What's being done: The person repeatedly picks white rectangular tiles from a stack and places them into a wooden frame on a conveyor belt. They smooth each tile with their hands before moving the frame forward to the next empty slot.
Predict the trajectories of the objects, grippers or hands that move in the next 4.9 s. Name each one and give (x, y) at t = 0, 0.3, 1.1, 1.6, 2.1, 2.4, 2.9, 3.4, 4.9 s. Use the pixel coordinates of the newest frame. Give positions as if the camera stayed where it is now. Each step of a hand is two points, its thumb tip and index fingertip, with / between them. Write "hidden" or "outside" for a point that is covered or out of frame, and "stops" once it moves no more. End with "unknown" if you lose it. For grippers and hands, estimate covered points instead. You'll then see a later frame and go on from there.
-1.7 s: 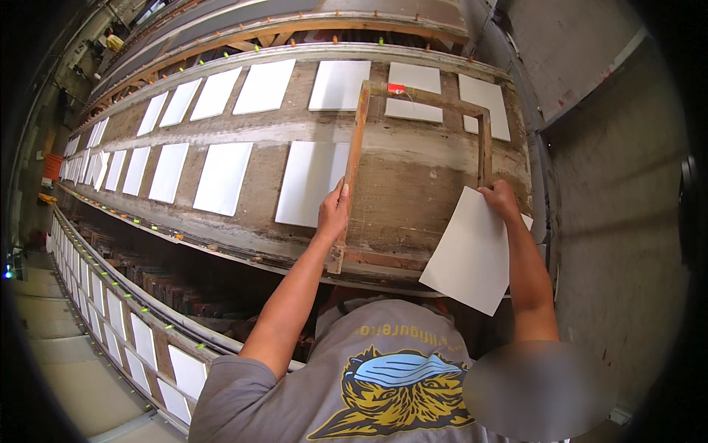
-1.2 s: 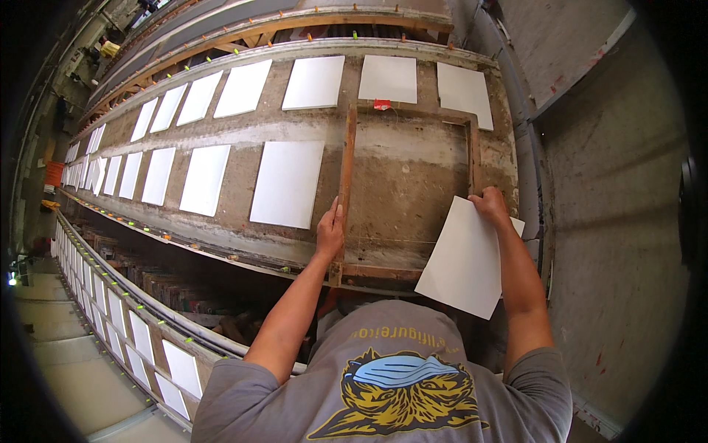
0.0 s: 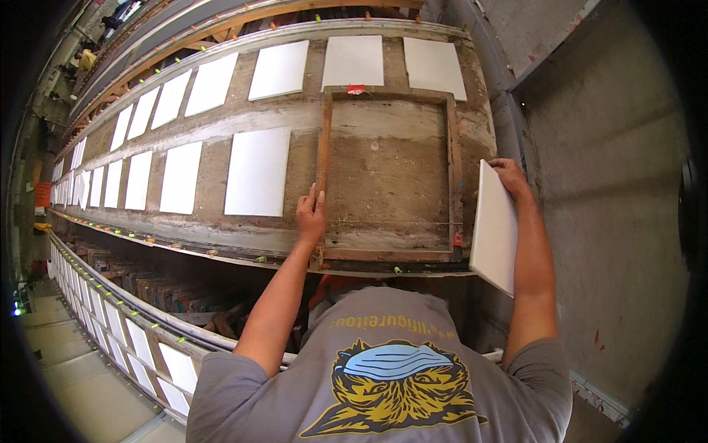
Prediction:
white rectangular tile: (494, 227) (469, 243) (457, 243) (404, 194) (400, 177) (400, 189) (404, 163) (385, 171) (380, 172)
left hand: (323, 195)/(314, 183) (327, 196)/(313, 182) (330, 198)/(316, 184) (357, 190)/(364, 198) (348, 178)/(322, 162) (368, 183)/(347, 169) (347, 189)/(345, 194) (340, 193)/(332, 173) (346, 201)/(330, 170)
right hand: (487, 166)/(487, 166) (453, 181)/(463, 191) (461, 170)/(470, 180) (453, 125)/(464, 118) (440, 188)/(440, 178) (434, 168)/(443, 139) (439, 162)/(454, 148) (414, 162)/(425, 147) (408, 168)/(424, 153)

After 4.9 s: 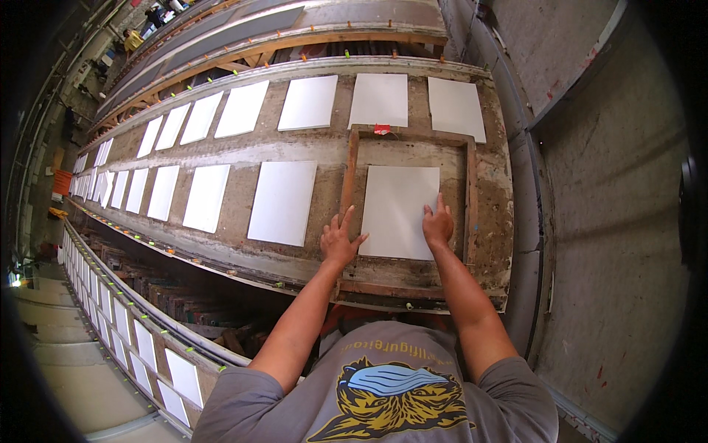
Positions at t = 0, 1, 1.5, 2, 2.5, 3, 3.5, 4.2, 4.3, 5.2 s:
left hand: (364, 237)/(352, 206) (395, 228)/(385, 201) (401, 221)/(397, 200) (399, 220)/(390, 196) (400, 224)/(392, 201) (400, 225)/(389, 205) (398, 226)/(387, 206) (395, 224)/(387, 205) (396, 225)/(387, 205) (399, 227)/(391, 209)
right hand: (426, 208)/(442, 193) (424, 211)/(440, 199) (401, 225)/(414, 201) (402, 193)/(415, 171) (406, 203)/(416, 179) (399, 209)/(395, 193) (393, 208)/(389, 190) (401, 229)/(417, 204) (402, 225)/(417, 199) (375, 186)/(374, 170)

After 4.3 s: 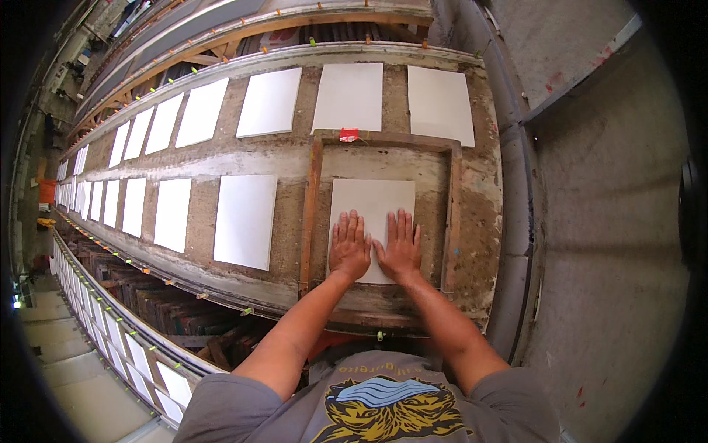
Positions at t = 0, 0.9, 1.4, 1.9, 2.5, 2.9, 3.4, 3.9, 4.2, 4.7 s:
wooden frame with red tape: (379, 221) (379, 221) (379, 221) (379, 221) (381, 221) (381, 221) (379, 206) (414, 188) (436, 194) (427, 205)
left hand: (368, 238)/(359, 216) (372, 241)/(363, 221) (371, 238)/(363, 219) (375, 234)/(362, 212) (318, 241)/(310, 241) (315, 239)/(309, 239) (281, 239)/(286, 242) (327, 246)/(337, 247) (358, 270)/(365, 262) (365, 286)/(376, 279)
right hand: (376, 238)/(393, 209) (344, 196)/(344, 176) (361, 204)/(361, 178) (389, 249)/(396, 221) (443, 250)/(468, 235) (449, 251)/(472, 234) (462, 239)/(490, 220) (506, 208)/(522, 184) (522, 202)/(536, 176) (512, 197)/(521, 171)

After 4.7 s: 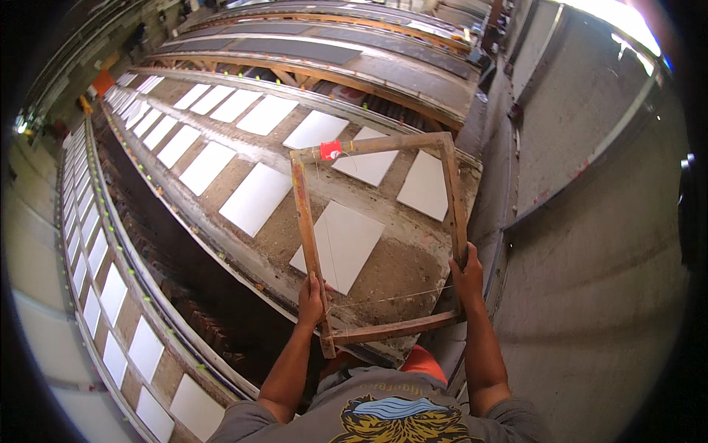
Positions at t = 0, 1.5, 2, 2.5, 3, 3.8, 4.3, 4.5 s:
wooden frame with red tape: (382, 238) (314, 270) (318, 257) (333, 245) (346, 222) (366, 195) (369, 182) (372, 172)
left hand: (312, 277)/(323, 281) (295, 344)/(307, 339) (316, 338)/(329, 331) (318, 321)/(332, 319) (347, 293)/(356, 289) (369, 262)/(377, 261) (378, 250)/(383, 248) (390, 234)/(394, 232)
right hand: (452, 260)/(466, 242) (374, 236)/(372, 213) (371, 214)/(365, 192) (386, 207)/(381, 184) (385, 178)/(377, 160) (404, 156)/(396, 139) (404, 142)/(394, 126) (403, 134)/(393, 120)

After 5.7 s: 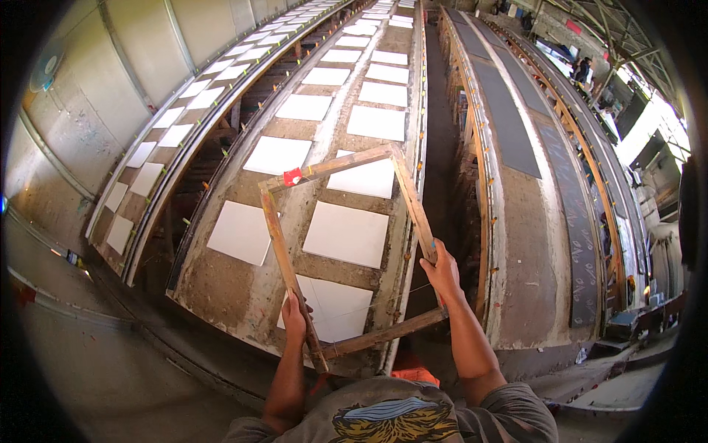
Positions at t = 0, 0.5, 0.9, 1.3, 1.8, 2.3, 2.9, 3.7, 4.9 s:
wooden frame with red tape: (352, 253) (392, 255) (352, 257) (307, 280) (293, 315) (288, 318) (301, 284) (323, 215) (346, 145)
white rectangular tile: (346, 234) (346, 234) (346, 234) (346, 234) (346, 234) (340, 234) (360, 196) (364, 147) (382, 105)
white rectangular tile: (362, 173) (362, 173) (362, 173) (362, 173) (362, 173) (362, 173) (362, 173) (366, 148) (382, 107)
white rectangular tile: (376, 123) (376, 123) (376, 123) (376, 123) (376, 123) (376, 123) (376, 123) (376, 123) (382, 108)
left hand: (289, 295)/(303, 302) (321, 303)/(335, 303) (304, 316)/(319, 315) (283, 355)/(300, 348) (294, 387)/(306, 375) (299, 401)/(309, 385) (299, 362)/(313, 350) (331, 277)/(340, 273) (347, 178)/(353, 181)
right hand: (422, 260)/(435, 238) (452, 253)/(461, 230) (422, 243)/(428, 218) (368, 231)/(363, 220) (339, 247)/(336, 251) (360, 237)/(363, 205) (369, 187)/(378, 173) (373, 140)/(379, 130) (390, 100)/(395, 94)

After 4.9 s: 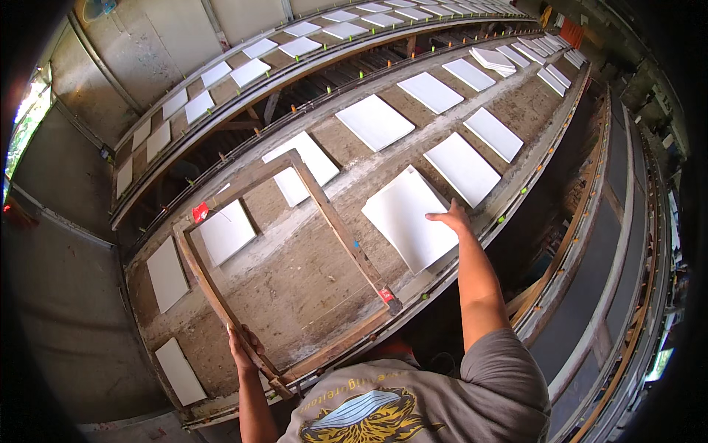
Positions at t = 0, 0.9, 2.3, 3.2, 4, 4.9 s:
wooden frame with red tape: (285, 271) (339, 240) (355, 222) (357, 222) (334, 226) (261, 282)
white rectangular tile: (412, 218) (457, 176) (452, 181) (452, 181) hidden hidden
white rectangular tile: (409, 220) (451, 180) hidden hidden hidden hidden
white rectangular tile: (409, 221) (448, 182) hidden hidden hidden hidden
white rectangular tile: (412, 219) (447, 181) hidden hidden hidden hidden
white rectangular tile: (493, 134) (493, 134) (493, 134) (481, 137) (448, 171) (419, 165)
left hand: (226, 329)/(245, 328) (276, 288)/(292, 292) (288, 256)/(304, 265) (291, 254)/(305, 263) (270, 282)/(288, 285) (221, 344)/(238, 340)
right hand: (427, 218)/(452, 203) (470, 177)/(492, 171) (504, 167)/(505, 160) (492, 171)/(497, 168) (467, 180)/(472, 180) (427, 191)/(425, 188)

